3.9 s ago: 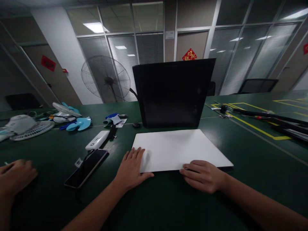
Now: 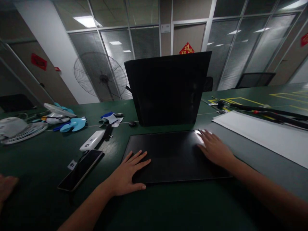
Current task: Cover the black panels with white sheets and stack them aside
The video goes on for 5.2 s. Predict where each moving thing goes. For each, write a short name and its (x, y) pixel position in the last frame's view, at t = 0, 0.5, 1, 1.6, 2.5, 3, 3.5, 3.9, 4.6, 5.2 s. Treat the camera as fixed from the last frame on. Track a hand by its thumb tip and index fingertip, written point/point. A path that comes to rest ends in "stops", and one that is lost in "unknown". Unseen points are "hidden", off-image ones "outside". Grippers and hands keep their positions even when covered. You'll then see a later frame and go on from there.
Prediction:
black flat panel: (173, 156) (179, 154) stops
glossy translucent gray film: (265, 160) (259, 159) (253, 162) (195, 154) (180, 153) (179, 154) (179, 154) (179, 154) hidden hidden
translucent white sheet: (265, 135) (265, 135) (265, 135) (265, 135) (265, 135) (265, 135) (260, 137) (250, 138) (181, 153) (180, 152)
left hand: (146, 189)/(152, 160) (148, 182)/(146, 154) (150, 181)/(145, 153) (153, 181)/(147, 151) (153, 180)/(144, 157) (152, 180)/(143, 154) (152, 181)/(143, 155) (153, 181)/(144, 155) (139, 160)/(133, 146) (141, 162)/(141, 159)
right hand: (200, 148)/(199, 138) (213, 141)/(215, 137) (205, 145)/(210, 138) (183, 178)/(179, 162) (182, 188)/(171, 169) (240, 137)/(247, 133) (236, 137)/(246, 135) (224, 140)/(229, 140) (183, 179)/(175, 167) (184, 177)/(173, 166)

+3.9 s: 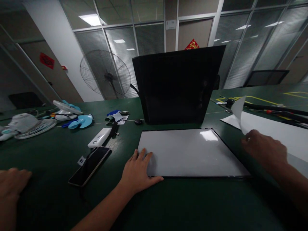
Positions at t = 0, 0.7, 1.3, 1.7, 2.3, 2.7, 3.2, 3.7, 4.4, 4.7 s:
translucent white sheet: (269, 138) (193, 152) (190, 151) (188, 152) (188, 152) (188, 152) hidden hidden hidden hidden
opaque white sheet: (277, 132) (277, 132) (277, 132) (277, 132) (284, 147) (226, 142) (193, 150) (191, 152) stops
frosted white sheet: hidden hidden hidden hidden (280, 131) (280, 131) (280, 131) (280, 131) (280, 131) (290, 137)
left hand: (162, 179)/(152, 153) (148, 157)/(141, 143) (149, 160)/(149, 156) (151, 161)/(150, 157) (151, 161)/(150, 158) (150, 158)/(149, 153) (133, 145)/(141, 147) (143, 153)/(141, 144) (159, 183)/(156, 154) (158, 182)/(156, 155)
right hand: (236, 140)/(241, 140) (194, 178)/(185, 166) (195, 177)/(182, 165) (251, 137)/(259, 133) (250, 136)/(251, 138) (205, 153)/(201, 145) (199, 175)/(189, 168) (200, 180)/(186, 171) (250, 137)/(266, 140) (252, 138)/(259, 140)

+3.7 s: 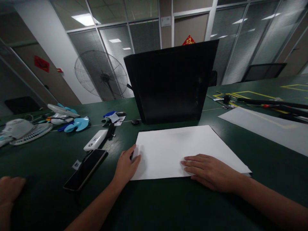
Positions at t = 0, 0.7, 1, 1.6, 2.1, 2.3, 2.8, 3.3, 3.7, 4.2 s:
frosted white sheet: (267, 127) (267, 127) (283, 134) hidden (187, 151) (185, 151) (184, 152) (187, 151) stops
left hand: (138, 155)/(136, 146) (154, 185)/(152, 154) (153, 183)/(152, 156) (151, 182)/(151, 154) (146, 171)/(141, 144) (140, 164)/(135, 142) (132, 151)/(136, 143) (150, 184)/(153, 158) (148, 181)/(149, 157) (149, 179)/(149, 157)
right hand: (195, 180)/(182, 171) (247, 133)/(263, 135) (248, 134)/(256, 136) (220, 136)/(220, 133) (192, 179)/(183, 163) (194, 182)/(182, 166) (200, 178)/(187, 167) (201, 177)/(188, 167) (202, 181)/(189, 167) (200, 181)/(186, 159)

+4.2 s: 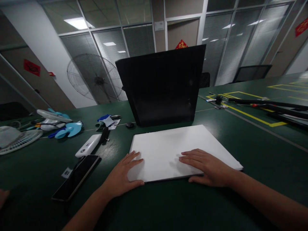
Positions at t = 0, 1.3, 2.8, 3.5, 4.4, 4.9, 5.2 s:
left hand: (143, 183)/(143, 160) (146, 181)/(150, 170) (146, 184)/(145, 171) (139, 169)/(132, 149) (145, 185)/(144, 157) (146, 185)/(144, 158) (146, 188)/(144, 158)
right hand: (193, 183)/(179, 161) (198, 182)/(187, 180) (193, 163)/(189, 153) (209, 141)/(216, 144) (198, 125)/(197, 128) (196, 131)/(193, 127) (196, 129)/(195, 126)

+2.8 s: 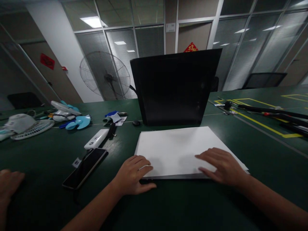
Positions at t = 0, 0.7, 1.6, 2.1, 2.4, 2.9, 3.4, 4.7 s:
frosted white sheet: (185, 151) (184, 153) (186, 154) (186, 154) (185, 154) (188, 157) stops
left hand: (153, 181)/(153, 169) (145, 166)/(139, 146) (151, 182)/(151, 155) (153, 182)/(151, 156) (152, 185)/(150, 156) (152, 183)/(152, 158) unknown
right hand: (201, 166)/(197, 156) (217, 145)/(224, 149) (205, 128)/(204, 131) (203, 134)/(200, 131) (204, 132)/(202, 129) (208, 127)/(206, 128) (212, 127)/(207, 126) (207, 127)/(209, 132)

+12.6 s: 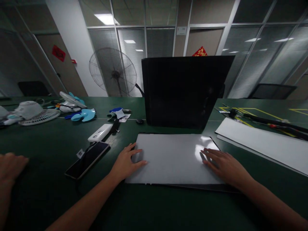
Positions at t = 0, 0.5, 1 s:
glossy translucent gray film: (176, 158) (182, 158) (182, 159)
right hand: (204, 162)/(201, 151) (227, 149)/(224, 143) (250, 149)/(254, 146)

